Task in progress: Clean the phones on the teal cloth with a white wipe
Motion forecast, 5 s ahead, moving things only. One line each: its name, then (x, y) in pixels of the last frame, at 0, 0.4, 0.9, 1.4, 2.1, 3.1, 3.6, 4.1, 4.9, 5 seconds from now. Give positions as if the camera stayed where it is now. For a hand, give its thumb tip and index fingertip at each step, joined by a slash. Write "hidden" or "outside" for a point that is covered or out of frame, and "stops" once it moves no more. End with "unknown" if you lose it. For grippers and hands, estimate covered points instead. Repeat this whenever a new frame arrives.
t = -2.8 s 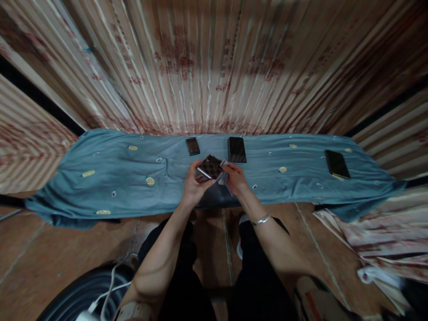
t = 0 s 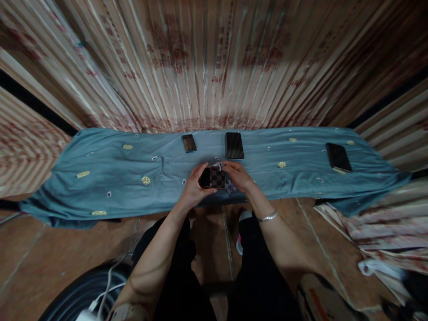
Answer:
checkered flip phone: (213, 178) (209, 172) (202, 167) (205, 163) (197, 161) (204, 167) (194, 164) (191, 163) (202, 166) (202, 166)
white wipe: (228, 183) (223, 174) (217, 170) (214, 169) (195, 173) (210, 162) (202, 171) (192, 178) (207, 160) (207, 159)
left hand: (216, 190)/(209, 164) (215, 183)/(201, 162) (210, 176)/(194, 161) (210, 169)/(202, 166) (190, 159)/(204, 164) (203, 164)/(211, 160) (188, 158)/(201, 159) (186, 160)/(194, 158) (201, 165)/(206, 161) (200, 164)/(205, 160)
right hand: (218, 167)/(217, 166) (218, 163)/(214, 159) (216, 165)/(211, 161) (212, 169)/(210, 154) (195, 192)/(193, 168) (207, 175)/(208, 156) (200, 185)/(200, 165) (192, 194)/(191, 170) (203, 172)/(204, 155) (205, 171)/(206, 155)

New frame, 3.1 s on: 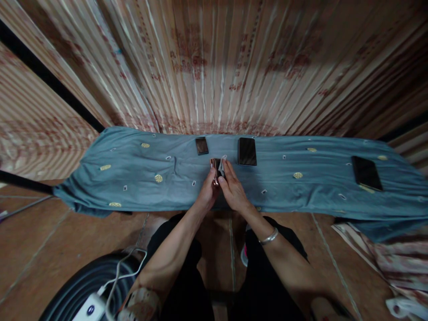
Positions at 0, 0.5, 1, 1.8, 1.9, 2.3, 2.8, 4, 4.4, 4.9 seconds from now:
checkered flip phone: (216, 170) (206, 166) (204, 165) (215, 169) (214, 169) (212, 169) (204, 167) (211, 167) (215, 169) (216, 171)
white wipe: (223, 166) (214, 174) (204, 180) (219, 163) (220, 162) (220, 164) (214, 174) (210, 173) (216, 165) (221, 162)
left hand: (216, 167)/(223, 164) (201, 160)/(214, 162) (200, 162)/(207, 160) (214, 168)/(219, 165) (213, 167)/(218, 164) (209, 166)/(216, 164) (197, 163)/(206, 161) (208, 168)/(215, 164) (216, 171)/(221, 168) (216, 171)/(222, 171)
right hand: (218, 178)/(221, 159) (210, 188)/(212, 167) (202, 196)/(203, 172) (215, 176)/(217, 158) (217, 174)/(219, 159) (218, 176)/(220, 159) (212, 186)/(214, 169) (207, 189)/(210, 166) (212, 181)/(216, 159) (218, 176)/(221, 158)

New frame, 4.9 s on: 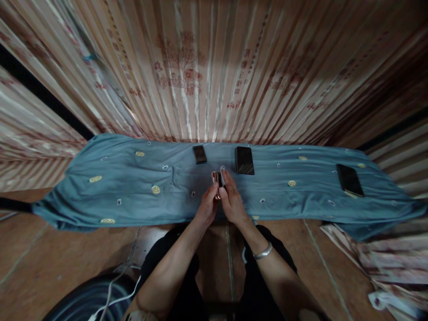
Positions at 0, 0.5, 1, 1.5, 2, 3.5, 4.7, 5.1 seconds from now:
checkered flip phone: (217, 183) (213, 181) (206, 177) (204, 176) (203, 176) (221, 183) (226, 186) (223, 185)
white wipe: (222, 174) (221, 175) (216, 183) (215, 187) (209, 190) (225, 179) (232, 184) (229, 181)
left hand: (218, 182)/(223, 182) (214, 179)/(219, 176) (203, 174)/(210, 173) (197, 173)/(206, 172) (200, 171)/(209, 174) (224, 184)/(228, 184) (231, 199)/(223, 186) (230, 193)/(221, 185)
right hand: (220, 188)/(221, 170) (221, 187)/(218, 172) (217, 194)/(213, 179) (217, 197)/(213, 181) (210, 206)/(210, 184) (224, 193)/(222, 172) (241, 186)/(228, 178) (234, 195)/(229, 179)

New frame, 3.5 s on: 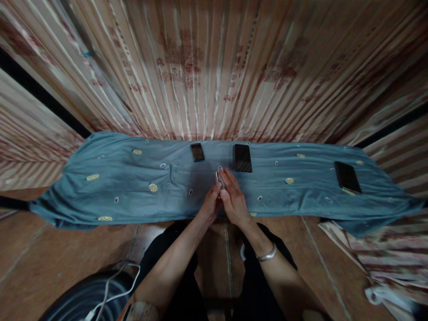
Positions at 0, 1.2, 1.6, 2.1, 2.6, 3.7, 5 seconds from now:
checkered flip phone: (218, 180) (223, 184) (220, 182) (220, 181) (227, 185) (220, 180) (213, 179)
white wipe: (221, 177) (228, 181) (226, 179) (226, 178) (236, 177) (232, 194) (225, 193)
left hand: (221, 182)/(225, 182) (229, 197)/(220, 184) (227, 191)/(218, 183) (227, 190)/(218, 181) (223, 182)/(221, 185) (211, 173)/(217, 176) (211, 178)/(208, 179)
right hand: (220, 190)/(218, 169) (238, 183)/(225, 175) (231, 192)/(225, 177) (231, 192)/(227, 177) (236, 185)/(234, 172) (232, 182)/(230, 179) (225, 183)/(225, 182)

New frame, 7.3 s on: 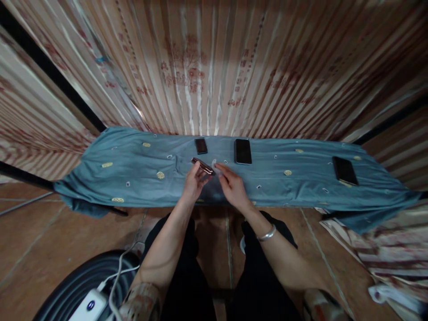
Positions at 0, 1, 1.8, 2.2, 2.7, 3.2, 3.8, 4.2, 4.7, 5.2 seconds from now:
checkered flip phone: (203, 167) (205, 166) (201, 165) (203, 170) (206, 172) (211, 175) (213, 174) (209, 171) (205, 170) (202, 168)
white wipe: (215, 167) (205, 168) (199, 170) (201, 164) (208, 162) (216, 165) (220, 165) (216, 162) (214, 164) (210, 168)
left hand: (199, 161)/(202, 166) (195, 157)/(206, 160) (191, 158)/(204, 161) (198, 164)/(206, 159) (200, 164)/(210, 162) (207, 165)/(214, 166) (206, 164)/(214, 167) (198, 163)/(210, 163) (194, 163)/(203, 161) (190, 163)/(201, 159)
right hand: (219, 174)/(212, 165) (213, 179)/(201, 164) (206, 182)/(194, 168) (208, 177)/(198, 160) (215, 173)/(205, 157) (220, 171)/(210, 161) (223, 171)/(215, 162) (222, 172)/(213, 159) (219, 174)/(210, 162) (217, 178)/(207, 168)

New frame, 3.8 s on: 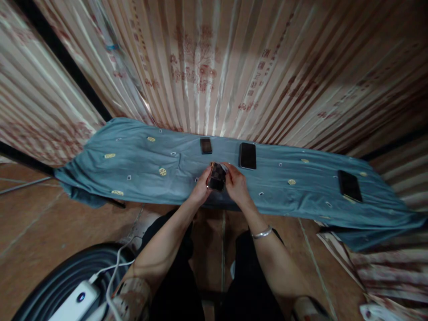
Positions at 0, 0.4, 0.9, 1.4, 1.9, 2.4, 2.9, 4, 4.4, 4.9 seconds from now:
checkered flip phone: (217, 177) (213, 173) (209, 171) (206, 169) (207, 169) (209, 170) stops
white wipe: (225, 168) (221, 164) (218, 166) (214, 170) (213, 173) (208, 175) (206, 179) (217, 175) (211, 176) (208, 180)
left hand: (211, 165)/(219, 169) (203, 163)/(214, 165) (198, 164)/(208, 162) (194, 163)/(206, 159) (195, 162)/(205, 161) (200, 163)/(209, 162) stops
right hand: (227, 174)/(220, 164) (226, 175)/(219, 161) (223, 177)/(215, 164) (220, 181)/(211, 169) (219, 182)/(210, 173) (213, 183)/(203, 176) (212, 186)/(201, 181) (221, 183)/(212, 175) (216, 184)/(206, 176) (214, 187)/(203, 181)

